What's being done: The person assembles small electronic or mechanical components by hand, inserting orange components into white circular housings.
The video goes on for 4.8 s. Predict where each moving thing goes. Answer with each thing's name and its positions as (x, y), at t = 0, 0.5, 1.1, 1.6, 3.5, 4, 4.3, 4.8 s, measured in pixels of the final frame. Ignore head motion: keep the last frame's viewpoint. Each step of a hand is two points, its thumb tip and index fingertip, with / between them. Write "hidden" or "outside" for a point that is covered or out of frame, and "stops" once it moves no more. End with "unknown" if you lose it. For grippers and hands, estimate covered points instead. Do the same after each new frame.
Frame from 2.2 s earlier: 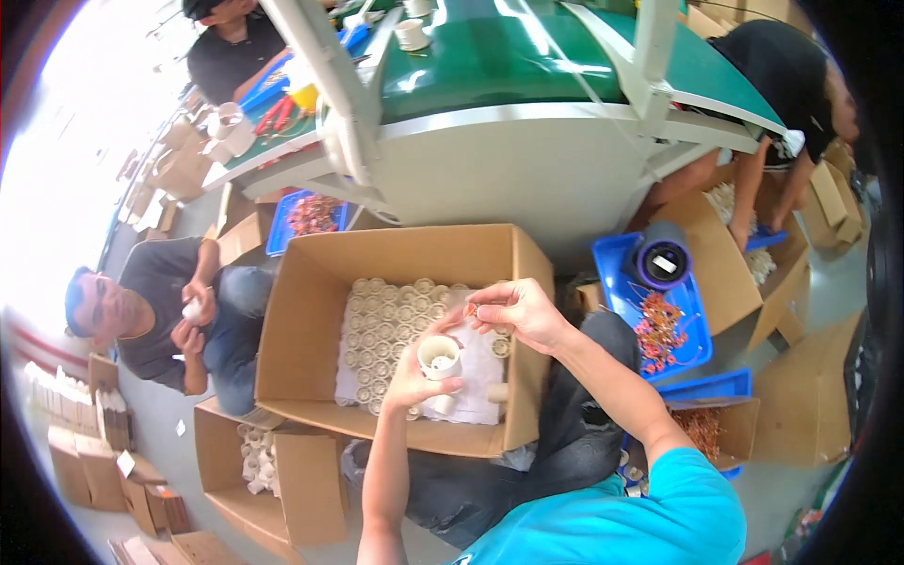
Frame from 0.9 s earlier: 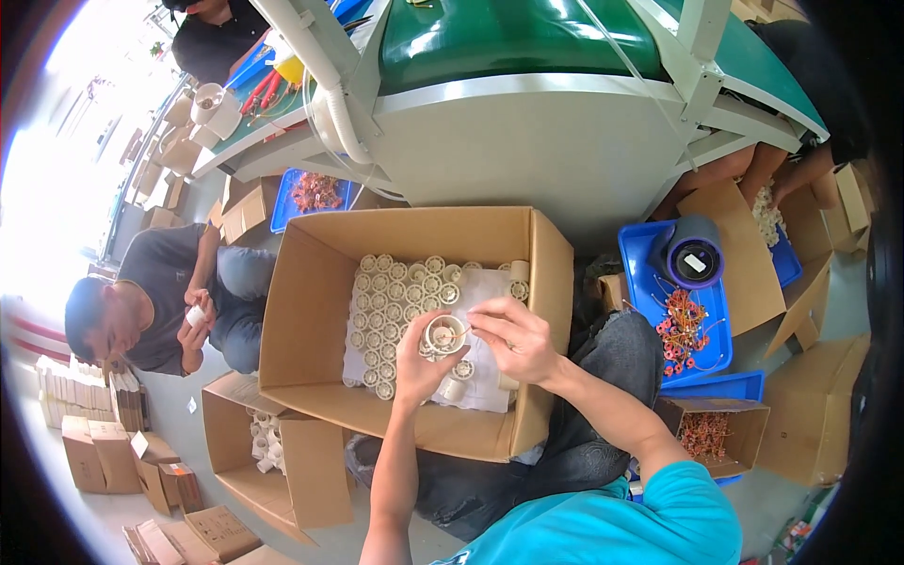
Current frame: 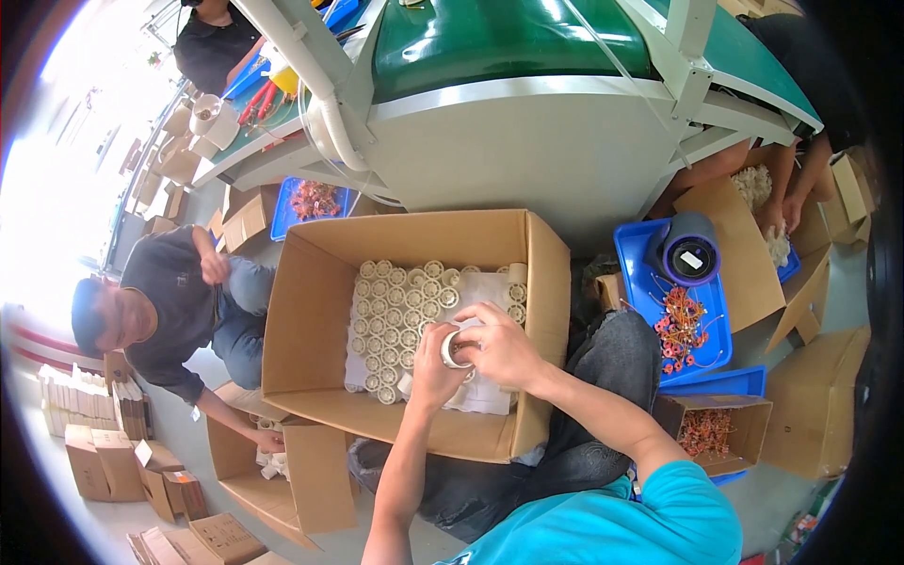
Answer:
white circular housing: (458, 349) (456, 348) (458, 351) (455, 351) outside stops
left hand: (471, 355)/(456, 328) (470, 351)/(454, 327) (466, 349)/(454, 331) (466, 351)/(449, 329) (382, 142)/(339, 135) (453, 387)/(456, 364) (457, 383)/(461, 367) (462, 376)/(465, 353)
right hand: (464, 354)/(456, 346) (461, 353)/(455, 348) (457, 355)/(453, 349) (449, 356)/(444, 350) (732, 286)/(747, 274) (688, 314)/(697, 303) (684, 274)/(702, 223) (683, 274)/(705, 226)

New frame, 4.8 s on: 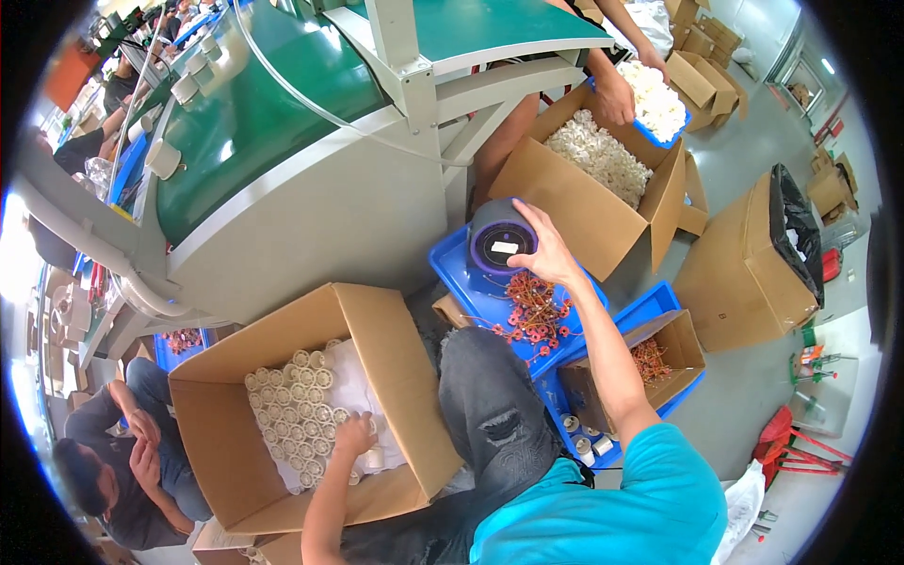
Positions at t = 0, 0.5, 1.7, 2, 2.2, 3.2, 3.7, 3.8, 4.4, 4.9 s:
white circular housing: hidden (302, 392) (325, 412) (324, 411) (327, 411) (331, 408) (302, 440) (299, 436) (330, 428) (305, 424)
orange wired component: hidden hidden hidden hidden (510, 299) (560, 247) (289, 401) (287, 400) (325, 386) (308, 349)
left hand: (374, 439)/(367, 418) (313, 407)/(295, 384) (337, 413)/(329, 402) (338, 412)/(330, 402) (344, 413)/(335, 402) (346, 410)/(336, 391) (309, 448)/(312, 416) (308, 446)/(309, 411) (358, 439)/(344, 424) (329, 416)/(299, 406)
right hand: (513, 260)/(515, 205) (523, 284)/(524, 285) (543, 290)/(547, 279) (546, 281)/(545, 272) (516, 292)/(516, 285) (554, 248)/(559, 233) (293, 405)/(284, 396) (291, 402)/(282, 393) (336, 390)/(320, 387) (318, 355)/(303, 347)

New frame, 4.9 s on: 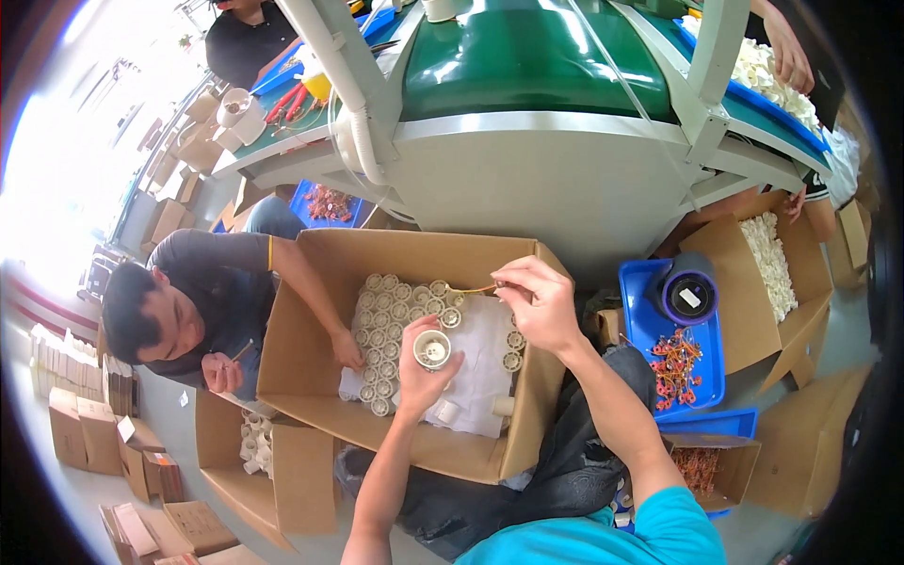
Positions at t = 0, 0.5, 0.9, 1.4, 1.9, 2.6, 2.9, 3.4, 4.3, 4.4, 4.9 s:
white circular housing: (432, 350) (423, 349) (427, 352) (446, 359) (447, 359) (452, 357) (444, 362) (440, 336) (449, 152) (450, 137) (456, 32)
orange wired component: (496, 287) (449, 341) (448, 340) hidden hidden hidden hidden hidden hidden hidden hidden
left hand: (460, 356)/(439, 331) (438, 346)/(417, 328) (439, 348)/(418, 329) (454, 358)/(436, 339) (459, 354)/(439, 339) (461, 359)/(445, 344) (455, 357)/(439, 345) (459, 336)/(433, 313) (448, 296)/(440, 281) (451, 344)/(446, 324) (451, 359)/(445, 340)
right hand: (501, 297)/(493, 282) (464, 349)/(454, 338) (457, 350)/(449, 337) (449, 366)/(441, 356) (452, 364)/(446, 360) (454, 363)/(446, 358) (446, 365)/(440, 360) (475, 315)/(468, 303) (529, 258)/(527, 237) (519, 262)/(517, 241) (527, 263)/(529, 238)

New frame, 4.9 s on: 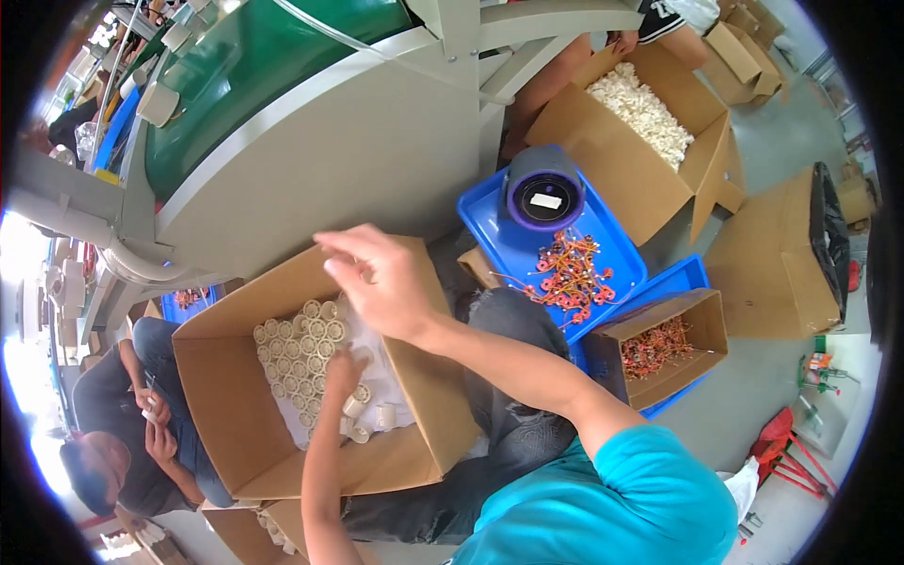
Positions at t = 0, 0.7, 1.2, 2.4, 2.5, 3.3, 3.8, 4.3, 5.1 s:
white circular housing: hidden (348, 375) (351, 380) (328, 404) (328, 404) (326, 382) (326, 380) (338, 380) (344, 381)
orange wired component: hidden hidden (608, 238) (321, 345) (322, 342) (316, 367) (318, 380) hidden hidden
left hand: (365, 361)/(351, 345) (365, 379)/(360, 360) (370, 385)/(360, 352) (362, 412)/(345, 385) (362, 413)/(345, 388) (349, 372)/(317, 362) (346, 375)/(316, 361) (348, 376)/(323, 363) (355, 377)/(331, 363)
right hand: (333, 267)/(322, 241) (567, 264)/(561, 256) (609, 232)/(610, 214) (334, 353)/(326, 345) (332, 349)/(324, 340) (336, 366)/(314, 362) (336, 379)/(318, 374) (339, 388)/(330, 382) (345, 390)/(335, 384)

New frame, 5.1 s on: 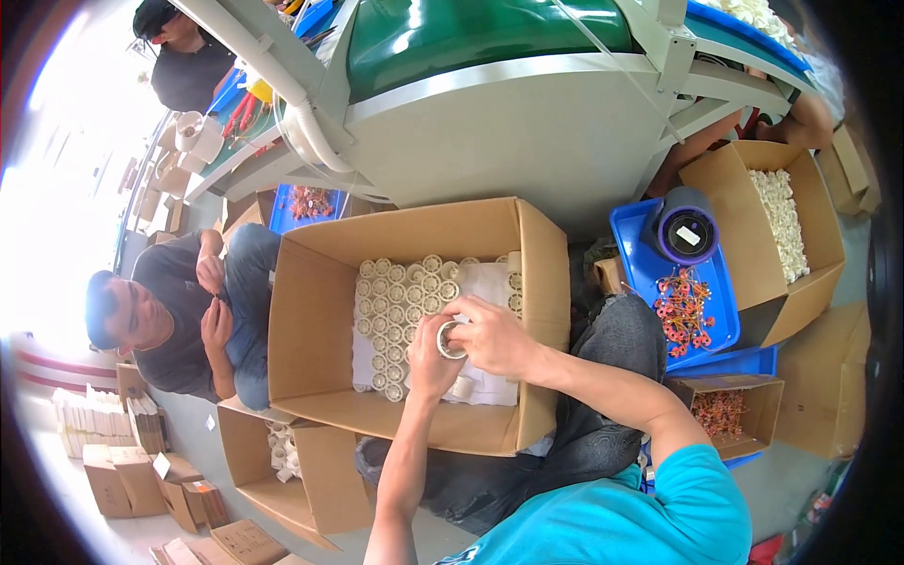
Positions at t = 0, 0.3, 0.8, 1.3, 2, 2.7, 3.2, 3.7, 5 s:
white circular housing: (452, 339) (441, 317) (419, 273) (354, 29) (376, 6) (376, 6) (376, 6) (376, 6) hidden
white circular housing: hidden hidden hidden hidden hidden (464, 320) (467, 334) (479, 340) (416, 341)
orange wired component: hidden hidden hidden hidden hidden hidden hidden (709, 272) (451, 286)
right hand: (453, 346)/(447, 338) (451, 345)/(443, 338) (471, 281)/(464, 263) (472, 279)/(467, 254) (480, 272)/(473, 246) (661, 281)/(666, 282) (675, 279)/(679, 282) (696, 279)/(704, 266) (461, 298)/(454, 285)

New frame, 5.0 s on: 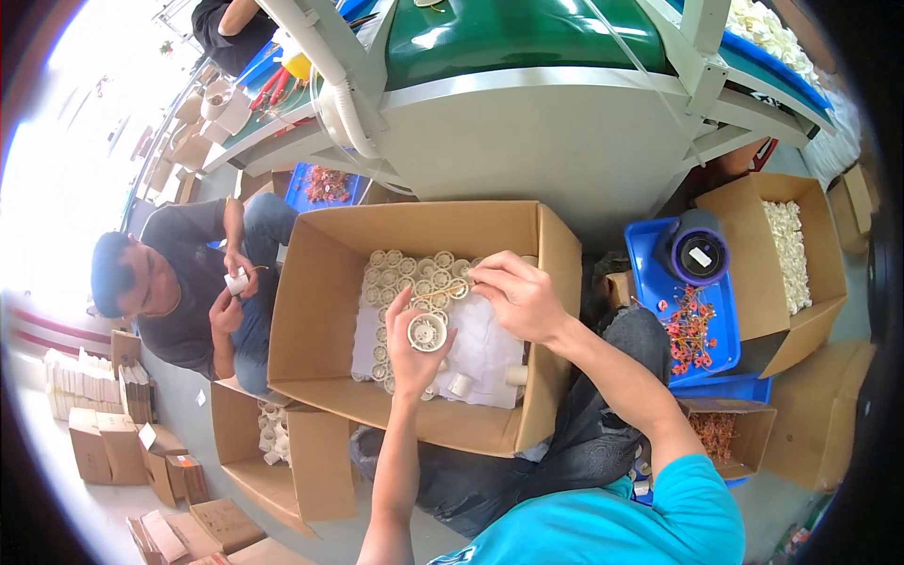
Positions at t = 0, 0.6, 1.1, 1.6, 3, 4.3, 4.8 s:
white circular housing: (427, 332) (413, 326) (414, 328) (442, 331) (455, 344) (425, 10) (429, 14)
orange wired component: (469, 280) (454, 305) (444, 318) hidden hidden hidden hidden
left hand: (455, 332)/(427, 311) (437, 318)/(408, 308) (433, 318)/(404, 310) (447, 327)/(433, 310) (470, 340)/(455, 325) (460, 27)/outside (460, 194)/(443, 179)
right hand: (477, 292)/(472, 279) (469, 320)/(461, 306) (460, 328)/(452, 315) (448, 337)/(445, 328) (460, 343)/(451, 343) (490, 261)/(488, 239) (531, 220)/(533, 189)

